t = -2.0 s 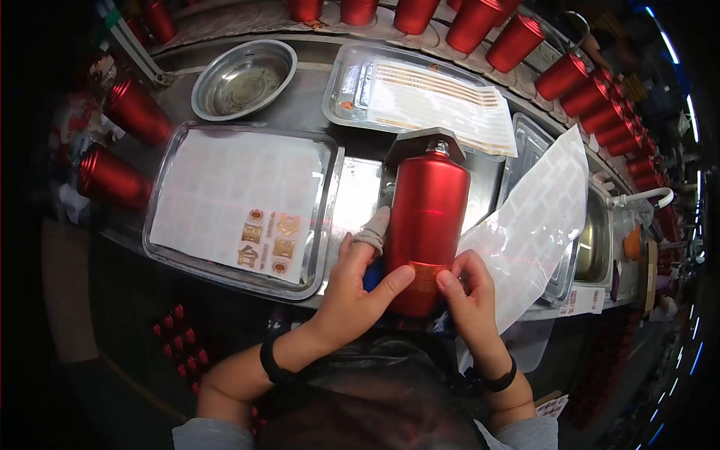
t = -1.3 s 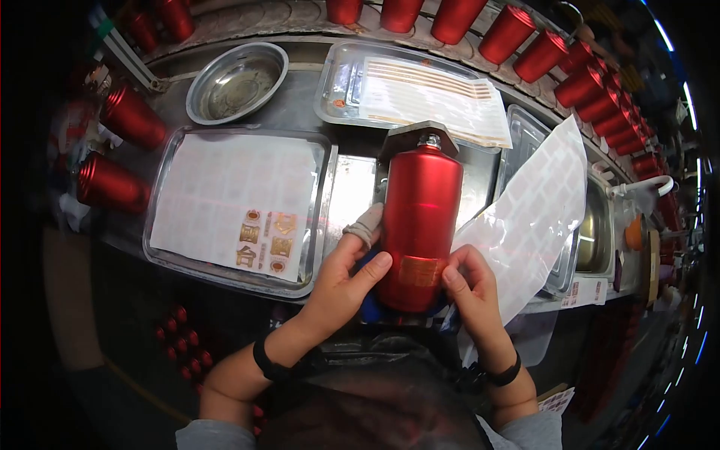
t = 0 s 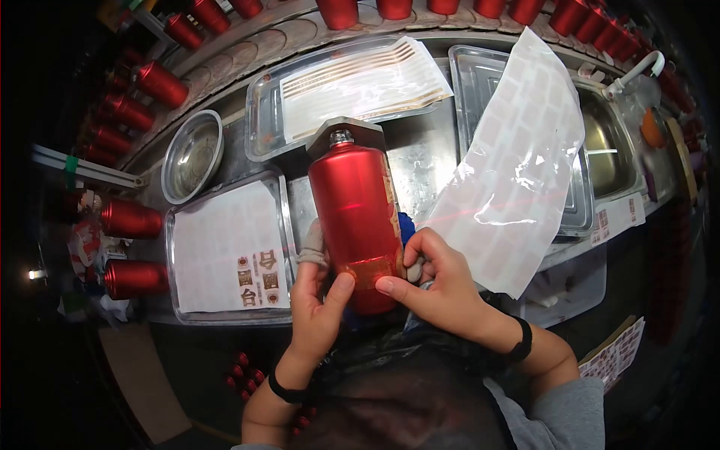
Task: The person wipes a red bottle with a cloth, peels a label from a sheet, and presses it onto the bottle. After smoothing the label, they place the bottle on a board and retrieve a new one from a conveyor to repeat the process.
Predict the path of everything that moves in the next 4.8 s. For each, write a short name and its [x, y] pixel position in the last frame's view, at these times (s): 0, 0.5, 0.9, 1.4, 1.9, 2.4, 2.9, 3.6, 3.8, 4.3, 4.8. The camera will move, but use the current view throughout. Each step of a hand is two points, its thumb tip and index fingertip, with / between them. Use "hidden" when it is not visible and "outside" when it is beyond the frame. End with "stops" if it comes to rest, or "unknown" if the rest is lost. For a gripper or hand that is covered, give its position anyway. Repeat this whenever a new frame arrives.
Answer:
red bottle with gold lettering: [357, 219] [355, 221] [355, 222] [358, 222] [355, 225] [352, 225] [352, 224] [353, 224] [355, 224] [350, 226] [340, 231]
blue-grey scraper card: [414, 319] [421, 314] [419, 314] [416, 311] [415, 310] [408, 313] [407, 314] [407, 312] [428, 300] [382, 280] [363, 287]
left hand: [349, 274]/[324, 228] [351, 276]/[322, 225] [347, 274]/[322, 224] [340, 269]/[323, 225] [342, 271]/[322, 224] [341, 266]/[325, 224] [342, 264]/[323, 225] [340, 274]/[326, 227] [339, 275]/[323, 229] [341, 279]/[321, 231] [325, 285]/[312, 237]
right hand: [381, 284]/[411, 266] [387, 266]/[412, 265] [383, 266]/[411, 264] [385, 262]/[412, 264] [387, 258]/[407, 261] [379, 265]/[404, 263] [378, 263]/[404, 262] [378, 262]/[404, 263] [405, 243]/[419, 257] [375, 272]/[378, 253] [392, 317]/[355, 298]

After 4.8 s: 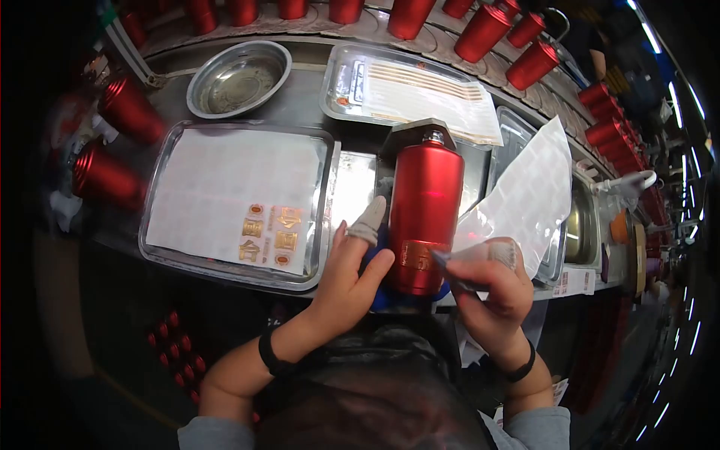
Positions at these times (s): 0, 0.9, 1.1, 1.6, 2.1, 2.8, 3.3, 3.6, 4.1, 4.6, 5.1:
blue-grey scraper card: [448, 263] [484, 263] [480, 264] [479, 276] [454, 289] [472, 286] [481, 264] [474, 271] [432, 303] [428, 297] [472, 294]
left hand: [393, 256]/[384, 209] [413, 289]/[431, 229] [403, 292]/[407, 228] [407, 281]/[443, 246] [392, 289]/[427, 252] [396, 287]/[413, 241] [397, 284]/[413, 240] [395, 298]/[418, 268] [384, 316]/[401, 289] [402, 286]/[389, 232] [419, 280]/[395, 221]
right hand: [456, 295]/[452, 268] [481, 255]/[493, 245] [468, 261]/[482, 253] [463, 279]/[476, 272] [446, 291]/[456, 287] [452, 292]/[466, 280] [473, 253]/[482, 246] [465, 267]/[480, 260] [437, 323]/[436, 320] [432, 329]/[429, 321] [453, 298]/[470, 290]

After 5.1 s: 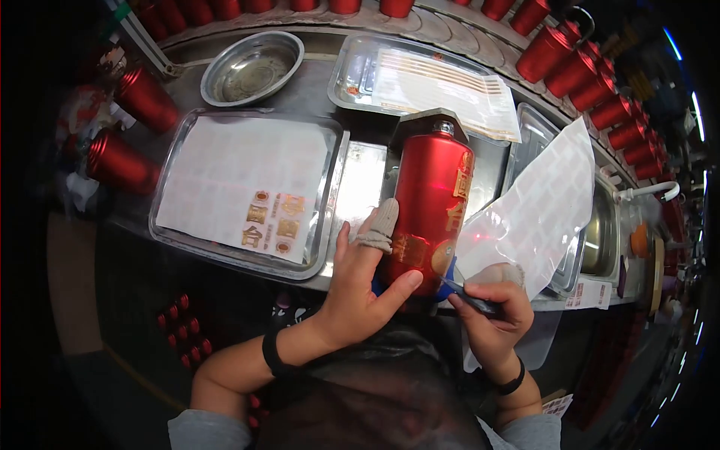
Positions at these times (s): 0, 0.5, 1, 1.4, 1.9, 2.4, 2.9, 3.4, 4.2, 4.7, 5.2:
small gold label: hidden hidden hidden hidden hidden hidden hidden hidden hidden [420, 252] [435, 255]
blue-grey scraper card: [471, 299] [452, 285] [452, 283] [452, 283] [450, 283] [449, 283] [450, 285] [437, 261] [392, 275] [474, 247] [481, 274]
left hand: [416, 279]/[394, 214] [398, 299]/[384, 238] [397, 302]/[390, 237] [393, 310]/[404, 253] [386, 305]/[394, 262] [388, 302]/[406, 265] [392, 302]/[411, 265] [389, 287]/[380, 226] [399, 289]/[374, 218] [404, 294]/[402, 224] [408, 297]/[387, 210]
right hand: [451, 301]/[470, 295] [449, 272]/[456, 259] [450, 271]/[456, 259] [450, 271]/[457, 260] [450, 270]/[457, 259] [449, 270]/[456, 258] [450, 271]/[456, 259] [436, 256]/[437, 239] [407, 295]/[382, 292] [466, 241]/[485, 231] [480, 267]/[494, 243]

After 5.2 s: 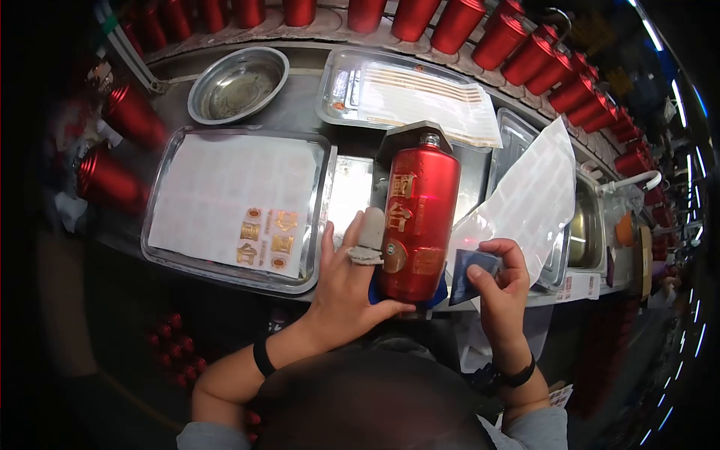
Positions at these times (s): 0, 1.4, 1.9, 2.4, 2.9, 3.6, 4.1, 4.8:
blue-grey scraper card: [472, 276] [458, 307] [459, 299] [456, 309] [455, 304] [460, 310] [461, 307] [454, 310]
left hand: [404, 303]/[380, 222] [413, 274]/[372, 202] [405, 271]/[370, 198] [403, 273]/[367, 201] [401, 269]/[371, 209] [401, 268]/[370, 207] unknown
right hand: [472, 269]/[483, 245] [436, 262]/[446, 254] [440, 255]/[447, 250] [453, 267]/[449, 252] stops

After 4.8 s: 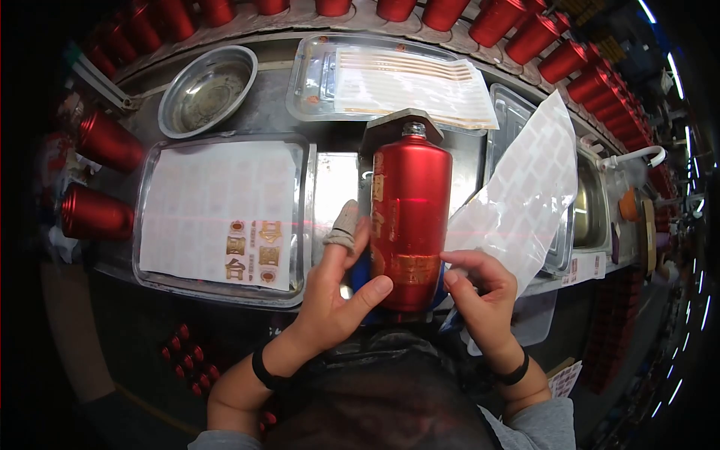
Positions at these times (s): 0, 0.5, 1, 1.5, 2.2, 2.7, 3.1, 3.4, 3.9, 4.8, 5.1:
small gold label: [417, 269] [417, 270] [427, 268] [430, 283] [434, 272] [432, 270] [434, 282] [436, 275] [435, 270] [429, 270] [427, 269]
blue-grey scraper card: [451, 319] [448, 318] [454, 314] [460, 341] [467, 321] [464, 320] [453, 345] [457, 334] [455, 320] [464, 314] [451, 309]
left hand: [386, 281]/[354, 215] [386, 280]/[355, 215] [381, 282]/[346, 209] [401, 268]/[361, 207] [407, 274]/[363, 208] [399, 272]/[364, 204] [393, 265]/[366, 208] [396, 265]/[366, 208] [409, 272]/[368, 211] [409, 271]/[363, 203] [416, 270]/[373, 204]
right hand: [448, 275]/[444, 253] [445, 274]/[446, 252] [448, 267]/[454, 261] [455, 290]/[460, 278] [464, 269]/[469, 255] [457, 273]/[459, 243] [445, 293]/[451, 254] [450, 283]/[456, 249] [446, 275]/[452, 244] [453, 266]/[457, 239] [443, 265]/[450, 240]

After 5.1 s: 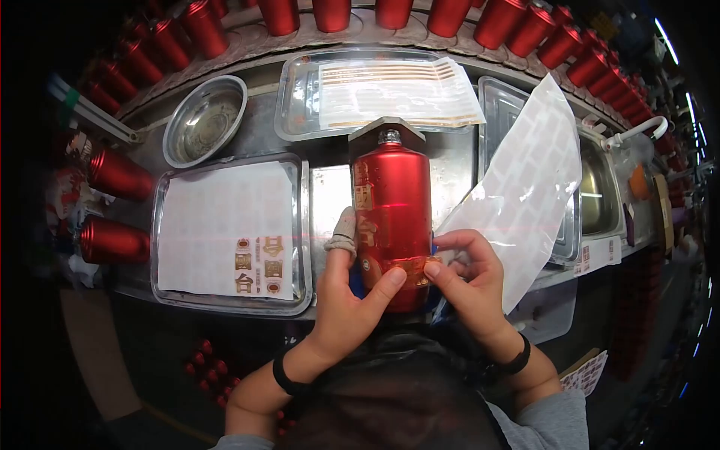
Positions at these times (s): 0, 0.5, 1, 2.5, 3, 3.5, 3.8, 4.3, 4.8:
blue-grey scraper card: [440, 309] [444, 317] [439, 325] [452, 318] [441, 319] stops
left hand: [399, 272]/[357, 213] [381, 260]/[353, 214] [407, 276]/[357, 215] [403, 276]/[356, 217] [403, 272]/[356, 215] [399, 274]/[355, 215] [403, 276]/[356, 215] [403, 278]/[359, 218] [409, 277]/[360, 213]

